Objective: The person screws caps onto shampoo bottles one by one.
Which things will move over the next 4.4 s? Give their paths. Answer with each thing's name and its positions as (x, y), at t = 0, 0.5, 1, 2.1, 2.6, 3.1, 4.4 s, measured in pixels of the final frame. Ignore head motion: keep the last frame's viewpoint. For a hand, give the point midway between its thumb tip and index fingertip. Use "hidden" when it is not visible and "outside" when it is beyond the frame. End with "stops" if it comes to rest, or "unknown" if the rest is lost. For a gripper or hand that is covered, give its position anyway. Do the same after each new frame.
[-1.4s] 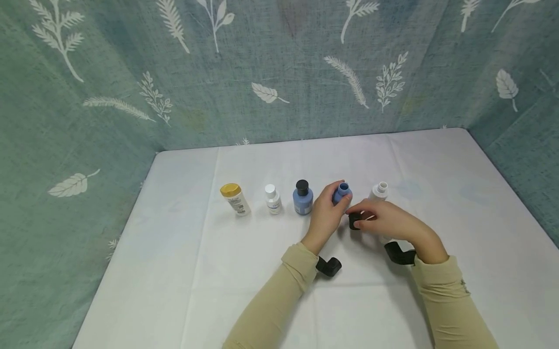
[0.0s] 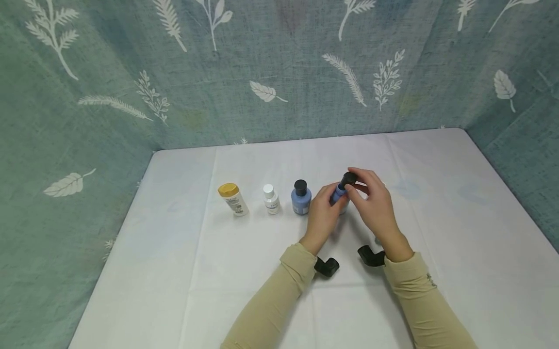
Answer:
right hand: (337, 177) (332, 181) (330, 184) stops

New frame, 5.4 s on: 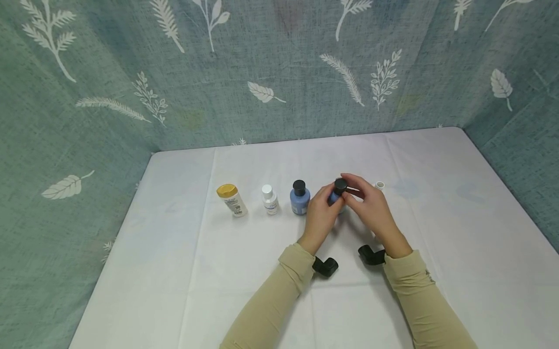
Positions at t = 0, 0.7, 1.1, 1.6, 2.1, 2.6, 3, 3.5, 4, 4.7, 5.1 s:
left hand: (331, 189) (331, 189) (332, 189) (332, 188) (331, 188) (331, 188) (333, 188) (330, 181) (337, 179) (361, 195) (358, 201)
right hand: (331, 185) (329, 186) (330, 184) (330, 184) (329, 186) (327, 185) (327, 184) (341, 173) (363, 162) (374, 187) (376, 210)

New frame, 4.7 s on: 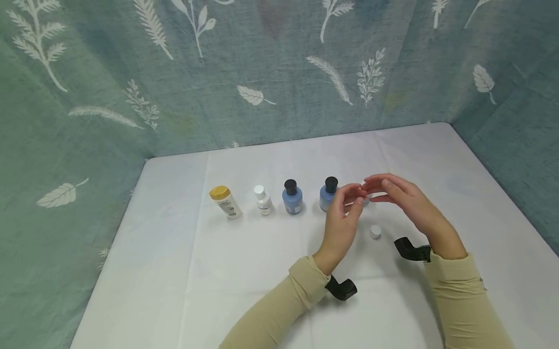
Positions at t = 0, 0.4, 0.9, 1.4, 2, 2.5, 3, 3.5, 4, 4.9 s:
small white bottle cap: (375, 232) (375, 232) (375, 232) (375, 232) (374, 231) (372, 225) (383, 215) (388, 191) (383, 176) (370, 180)
left hand: (349, 192) (348, 197) (356, 183) stops
right hand: (362, 183) (365, 206) (362, 223) (359, 226) (359, 231) (361, 222) (368, 207) (375, 181) (371, 173) (357, 179)

